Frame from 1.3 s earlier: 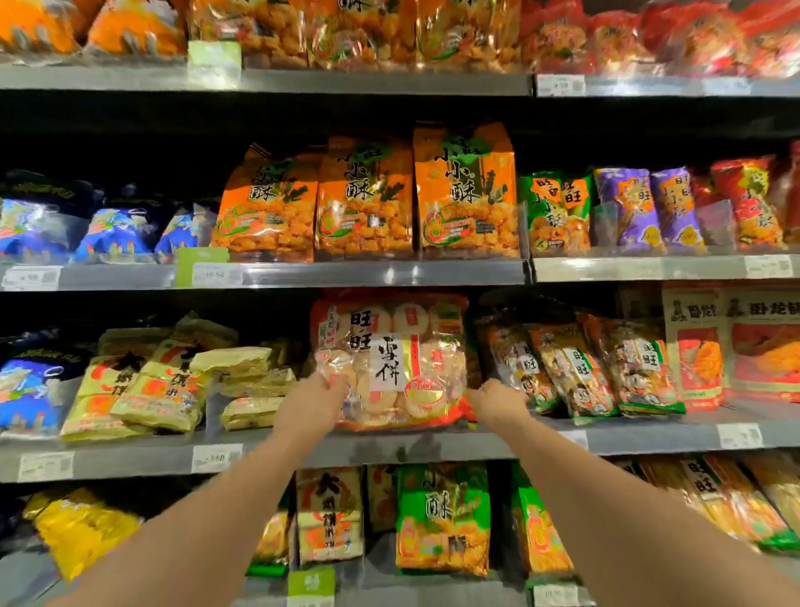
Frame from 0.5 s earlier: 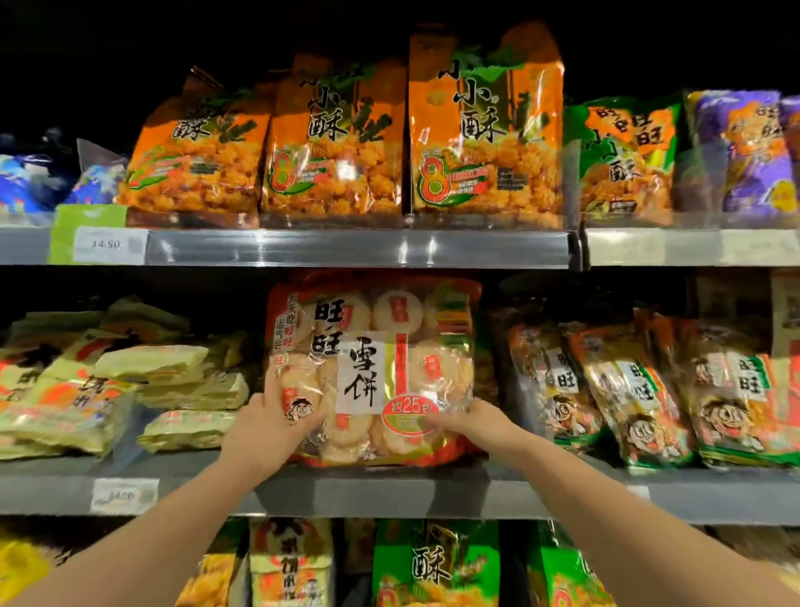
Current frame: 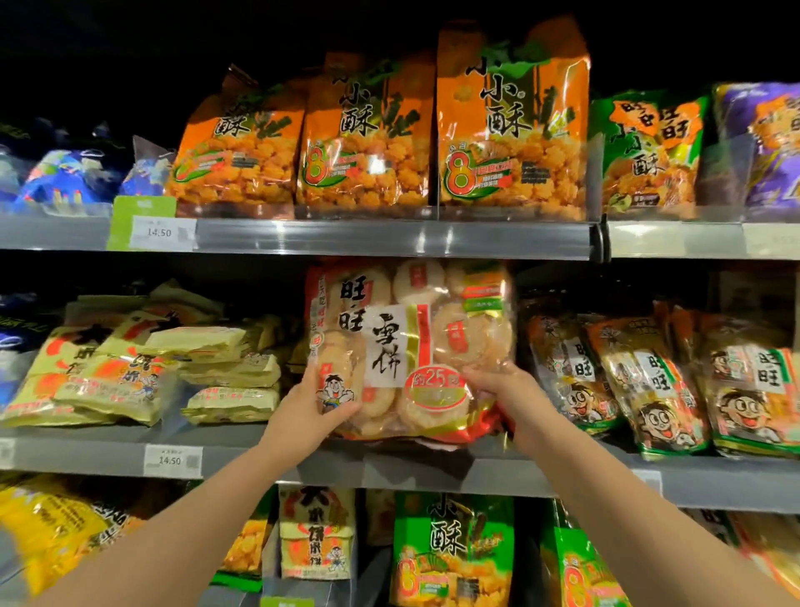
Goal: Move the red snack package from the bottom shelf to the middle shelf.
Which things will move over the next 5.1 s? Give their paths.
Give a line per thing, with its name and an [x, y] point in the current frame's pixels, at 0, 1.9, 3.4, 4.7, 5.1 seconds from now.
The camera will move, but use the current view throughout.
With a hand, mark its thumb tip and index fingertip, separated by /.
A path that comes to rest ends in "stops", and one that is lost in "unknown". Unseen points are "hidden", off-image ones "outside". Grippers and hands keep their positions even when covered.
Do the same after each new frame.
red snow rice cracker bag: [410, 353] hidden outside outside outside

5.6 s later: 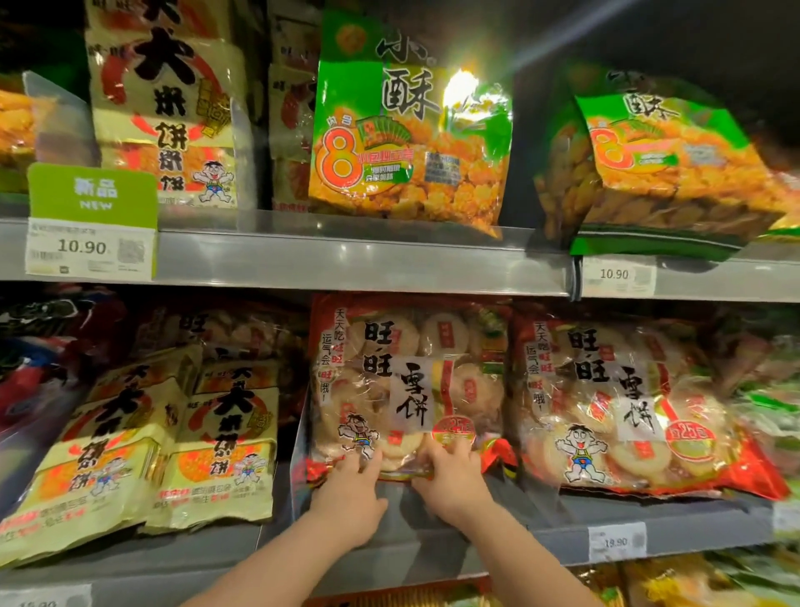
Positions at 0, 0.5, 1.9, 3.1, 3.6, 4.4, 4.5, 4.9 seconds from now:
red snow rice cracker bag: hidden hidden outside outside outside [469, 475] [460, 465] [430, 410]
left hand: [389, 497]/[380, 443] [409, 416]/[410, 421] outside outside [336, 106]/[364, 135] [331, 427]/[337, 414] [354, 428]/[337, 404] [398, 472]/[340, 384]
right hand: [419, 478]/[422, 460] [424, 425]/[416, 423] outside unknown

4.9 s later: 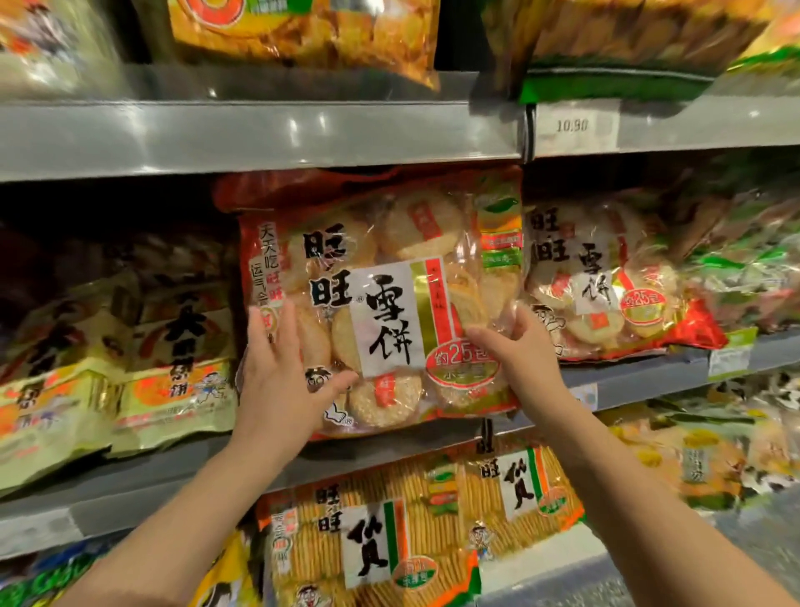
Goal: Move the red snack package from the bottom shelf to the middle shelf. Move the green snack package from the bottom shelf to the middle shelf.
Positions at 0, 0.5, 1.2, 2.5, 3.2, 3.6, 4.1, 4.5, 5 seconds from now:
red snow rice cracker bag: [385, 307] [367, 288] [382, 306] [368, 312] stops
pale yellow rice cracker pack: [56, 382] [56, 382] [56, 382] [56, 382] [68, 384] [69, 370] outside outside outside
left hand: [357, 369]/[282, 290] [355, 351]/[304, 295] [362, 398]/[328, 319] [41, 461]/[1, 436] [64, 392]/[1, 428] [50, 372]/[53, 383] outside outside unknown
right hand: [459, 329]/[478, 311] [440, 292]/[465, 301] [406, 369]/[426, 307] [150, 384]/[148, 366] [172, 424]/[217, 363] [171, 377]/[185, 348] [10, 380]/[64, 343] [42, 370]/[27, 383] outside

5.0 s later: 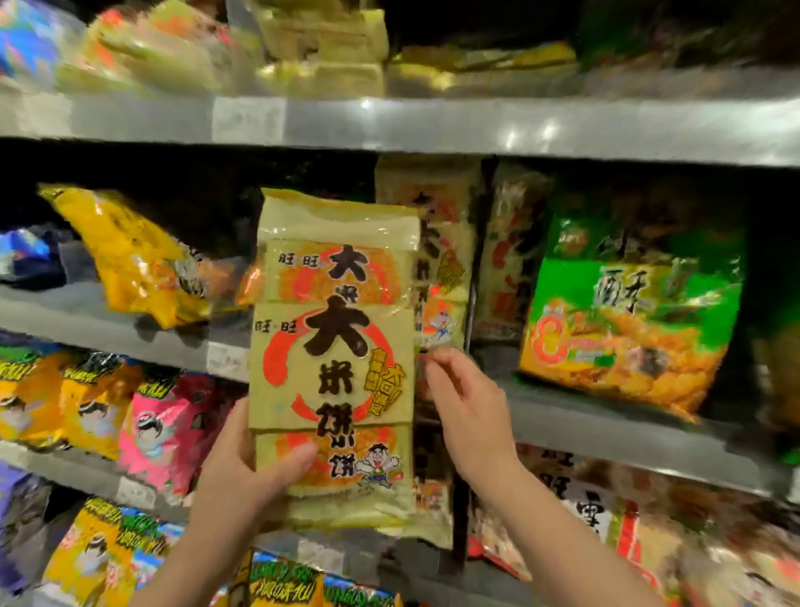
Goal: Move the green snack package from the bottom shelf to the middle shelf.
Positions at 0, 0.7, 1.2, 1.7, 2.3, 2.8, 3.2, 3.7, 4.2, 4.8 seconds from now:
pale yellow rice cracker pack: [335, 363] [453, 310] [510, 293] [488, 286] [481, 288] [516, 287] [490, 299] [539, 308] [544, 300] [568, 263]
green rice puff snack bag: [631, 307] [631, 307] [636, 316] [607, 329] [629, 301] [737, 315] [712, 379] [786, 395] [796, 400] outside
left hand: [316, 466]/[291, 401] [447, 399]/[418, 342] [512, 341]/[476, 309] [491, 331]/[462, 295] [480, 328]/[454, 298] [516, 322]/[478, 292] [511, 346]/[504, 321] [540, 328]/[510, 311] [518, 378]/[505, 320] [591, 351]/[576, 359]
right hand: [427, 364]/[413, 369] [614, 305]/[626, 285] [615, 346]/[715, 324] [633, 349]/[639, 361] [734, 310]/[755, 344] outside outside outside outside outside

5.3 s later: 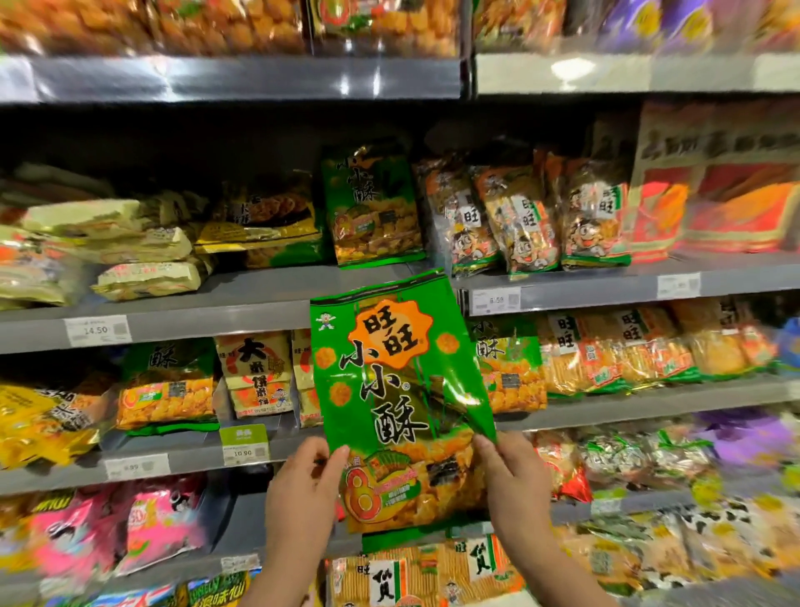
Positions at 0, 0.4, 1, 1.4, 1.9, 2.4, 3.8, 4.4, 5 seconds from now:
green rice puff snack bag: [400, 407] [374, 287] [373, 203] [383, 215] stops
green rice puff snack bag: [510, 367] [510, 367] [510, 367] [510, 367] [510, 367] [510, 367] [510, 372] [508, 415] [298, 359]
left hand: [346, 445]/[335, 472] [306, 303]/[303, 319] [335, 260]/[308, 204] [343, 271]/[334, 248] [367, 289]/[354, 262] [450, 349]/[434, 333] [459, 411]/[471, 416] [440, 465]/[452, 484] [219, 463]/[217, 474]
right hand: [478, 435]/[481, 463] [446, 304]/[458, 337] [429, 209]/[422, 232] [423, 267]/[435, 252] [442, 287]/[442, 274] [506, 325]/[498, 319] [565, 373]/[556, 382] [589, 436]/[576, 444] [408, 386]/[394, 399]

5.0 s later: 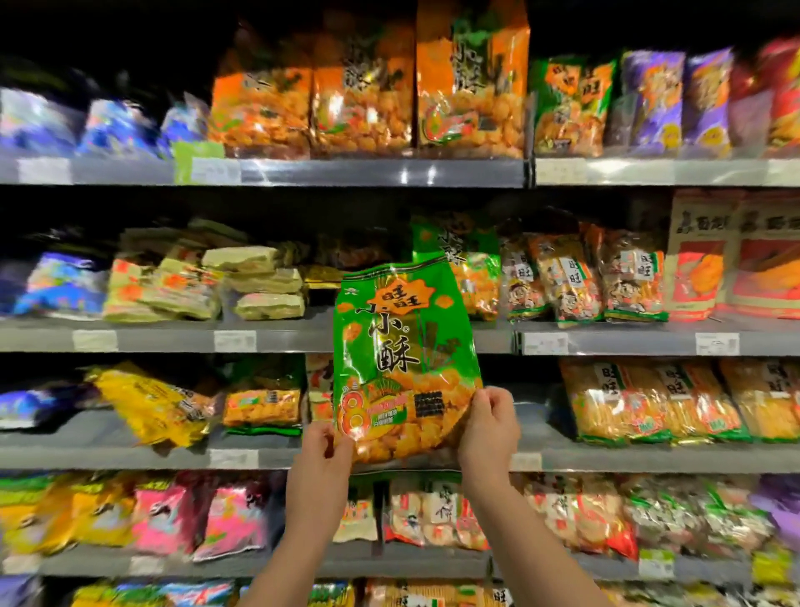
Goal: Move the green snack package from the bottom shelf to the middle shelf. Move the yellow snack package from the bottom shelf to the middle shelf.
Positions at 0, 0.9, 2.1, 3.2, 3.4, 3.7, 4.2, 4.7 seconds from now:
green rice puff snack bag: [404, 365] [358, 259] [369, 265] stops
pale yellow rice cracker pack: [241, 259] [241, 259] [241, 259] [241, 259] [241, 259] [248, 259] [251, 259] [255, 273]
left hand: [350, 431]/[348, 439] [358, 312]/[337, 277] [347, 328]/[348, 331] [242, 300]/[247, 322] [222, 287]/[227, 311] [225, 283]/[222, 308] [225, 289]/[219, 312] [230, 293]/[229, 293]
right hand: [482, 394]/[471, 402] [409, 260]/[400, 265] [391, 316]/[396, 311] [267, 281]/[268, 303] [260, 258]/[251, 277] [267, 257]/[251, 274] [265, 271]/[246, 280] [280, 305]/[265, 319]

